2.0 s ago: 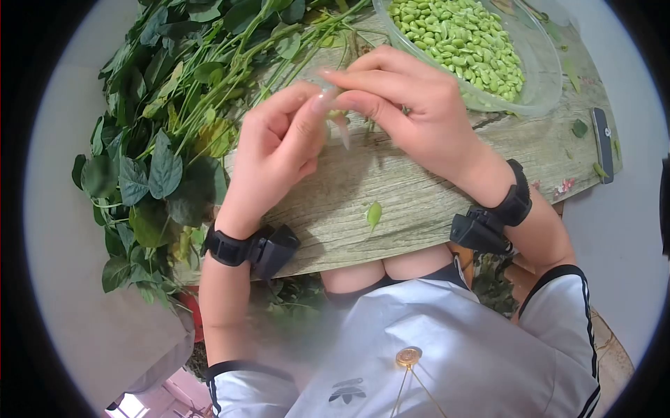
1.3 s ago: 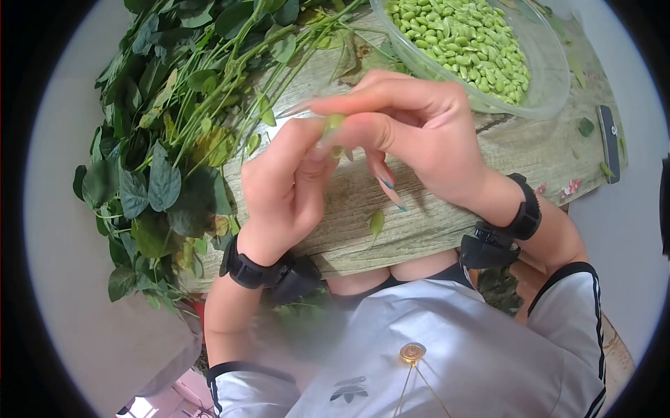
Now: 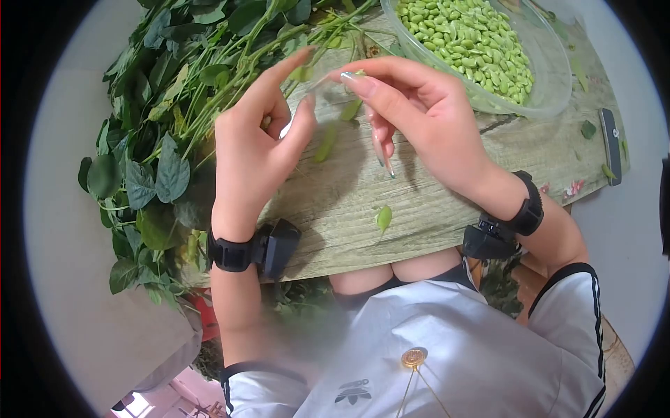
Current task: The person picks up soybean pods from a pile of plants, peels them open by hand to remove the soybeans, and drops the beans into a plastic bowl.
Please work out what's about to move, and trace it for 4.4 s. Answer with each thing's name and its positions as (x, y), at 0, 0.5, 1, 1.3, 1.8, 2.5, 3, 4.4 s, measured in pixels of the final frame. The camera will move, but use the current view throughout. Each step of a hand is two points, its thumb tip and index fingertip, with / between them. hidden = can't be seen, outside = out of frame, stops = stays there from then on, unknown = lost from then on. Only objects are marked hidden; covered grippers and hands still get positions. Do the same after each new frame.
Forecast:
shelled green soybean: (359, 74) (353, 89) (348, 102) (358, 81) (344, 148) hidden hidden hidden
leafy soybean stalk with pods: (256, 28) (256, 28) (256, 28) (256, 28) (256, 28) (256, 28) (256, 28) outside
left hand: (310, 94)/(302, 98) (327, 98)/(359, 122) (334, 107)/(359, 121) (314, 95)/(349, 111) (330, 110)/(361, 132) (320, 91)/(301, 149) (329, 10)/(349, 41) outside
right hand: (358, 88)/(338, 82) (355, 91)/(321, 79) (351, 118)/(332, 92) (352, 107)/(327, 80) (346, 152)/(310, 120) (375, 134)/(379, 182) (434, 313)/(442, 325) (372, 181)/(331, 220)

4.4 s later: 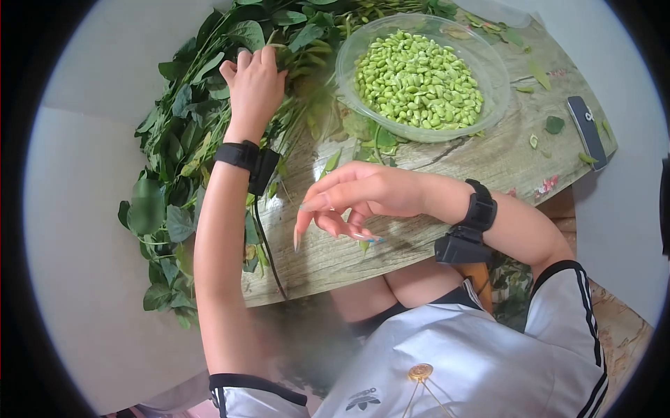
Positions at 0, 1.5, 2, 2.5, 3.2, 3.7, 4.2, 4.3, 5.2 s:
green soybean pod: hidden hidden hidden (286, 155) (315, 156) (309, 156) (311, 156) (310, 160) (309, 150)
leafy soybean stalk with pods: (274, 50) (242, 72) (243, 77) (251, 88) (246, 86) stops
left hand: (283, 73)/(273, 55) (245, 76)/(234, 68) (246, 100)/(244, 77) (254, 97)/(249, 81) (295, 147)/(308, 173) (290, 151)/(299, 181) (296, 143)/(297, 189) (295, 142)/(296, 189) (291, 145)/(309, 168)
right hand: (318, 204)/(304, 233) (267, 81)/(278, 68) (286, 91)/(288, 91) (286, 157)/(294, 156) (319, 164)/(304, 119) (317, 166)/(324, 154) (326, 166)/(323, 152) (326, 170)/(322, 156) (314, 139)/(318, 171)

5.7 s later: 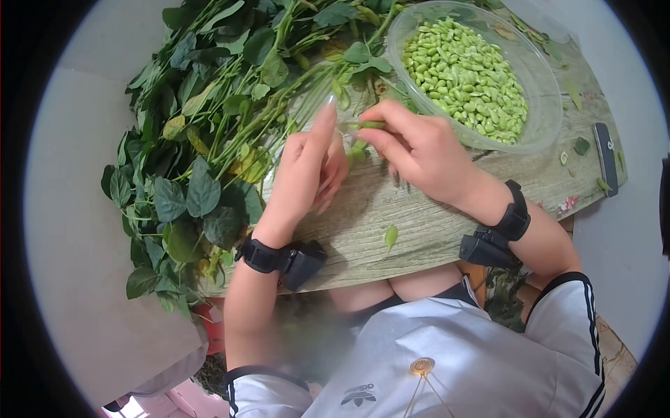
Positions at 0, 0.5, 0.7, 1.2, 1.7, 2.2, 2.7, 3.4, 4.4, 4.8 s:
left hand: (322, 112)/(333, 163) (352, 129)/(365, 153) (356, 134)/(366, 156) (343, 43)/(354, 30) (267, 72)/(272, 61) (294, 90)/(299, 85) (348, 111)/(341, 131) (353, 125)/(377, 125) (345, 114)/(343, 167) (347, 109)/(342, 171)
right hand: (365, 134)/(365, 126) (372, 114)/(368, 148) (375, 112)/(376, 146) (370, 116)/(362, 146) (356, 161)/(341, 167) (364, 154)/(348, 134) (372, 143)/(366, 110) (377, 138)/(352, 111) (367, 139)/(376, 135) (369, 145)/(370, 134)

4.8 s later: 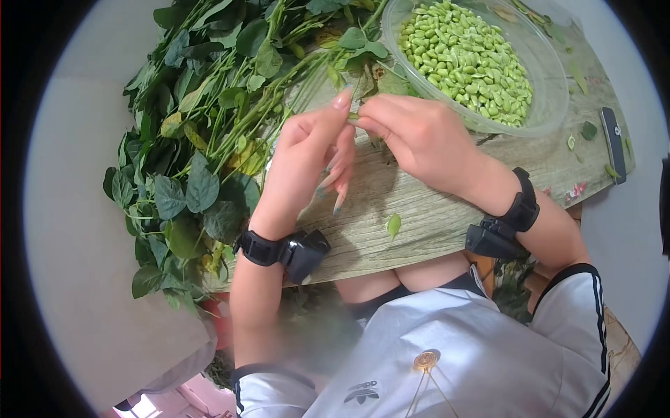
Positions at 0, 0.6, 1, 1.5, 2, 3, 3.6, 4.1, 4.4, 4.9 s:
green soybean pod: (353, 116) (362, 108) (360, 115) (357, 125) (345, 134) (366, 132) (353, 122) (349, 108) (359, 78) hidden
left hand: (340, 94)/(337, 158) (358, 115)/(364, 141) (361, 111)/(370, 134) (338, 95)/(338, 158) (328, 96)/(309, 173) (340, 128)/(364, 150) (327, 112)/(352, 129) (332, 104)/(356, 121) (342, 81)/(366, 80) (455, 36)/(427, 59)
right hand: (366, 131)/(366, 119) (376, 93)/(381, 137) (370, 116)/(378, 156) (366, 135)/(379, 135) (357, 151)/(373, 145) (361, 156)/(377, 175) (358, 157)/(354, 161) (360, 153)/(360, 152) (370, 138)/(378, 142) (413, 86)/(388, 128)

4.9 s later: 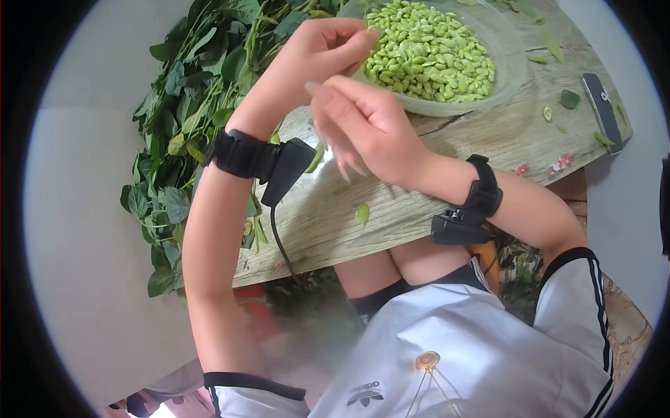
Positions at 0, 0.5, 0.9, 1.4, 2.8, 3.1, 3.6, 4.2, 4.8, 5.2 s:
leafy soybean stalk with pods: (249, 40) (249, 40) (249, 40) (249, 40) (249, 40) (249, 40) (274, 11) (249, 14) (267, 44) (265, 38)
left hand: (375, 33)/(359, 60) (390, 47)/(378, 48) (383, 47)/(362, 50) (241, 297)/(240, 264) (201, 102)/(200, 87) (277, 58)/(282, 46) (272, 22)/(263, 15) (238, 23)/(233, 18) (275, 51)/(270, 40) (279, 43)/(262, 38)
right hand: (323, 88)/(320, 125) (308, 113)/(321, 152) (302, 124)/(320, 163) (296, 169)/(312, 191) (294, 133)/(285, 130) (279, 106)/(279, 89) (279, 118)/(276, 89) (281, 73)/(292, 20) (286, 74)/(297, 78) (261, 118)/(273, 107)

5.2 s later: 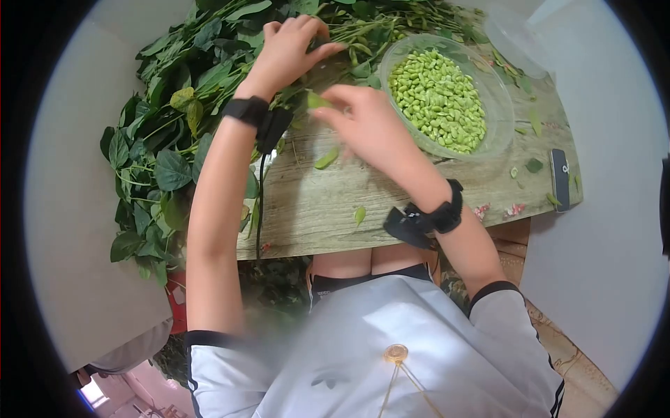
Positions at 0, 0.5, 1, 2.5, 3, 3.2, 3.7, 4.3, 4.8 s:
long green soybean pod: (317, 101) (338, 124) (339, 124) (346, 126) (337, 120) (337, 119) (335, 133) (340, 152) (335, 121)
leafy soybean stalk with pods: (325, 38) (289, 54) (289, 54) (289, 54) (289, 54) (289, 54) (289, 54) (289, 54) hidden
left hand: (337, 49)/(323, 37) (326, 107)/(314, 142) (321, 109)/(319, 141) (329, 115)/(332, 142) (320, 116)/(329, 138) (321, 118)/(332, 137) (304, 117)/(320, 148) (278, 112)/(308, 147) (305, 119)/(328, 105)
right hand: (317, 112)/(324, 105) (334, 132)/(335, 106) (338, 141)/(337, 102) (345, 138)/(345, 127) (348, 133)/(346, 117) (348, 132)/(346, 116) (342, 151)/(348, 143) (344, 167)/(361, 152) (345, 135)/(354, 133)

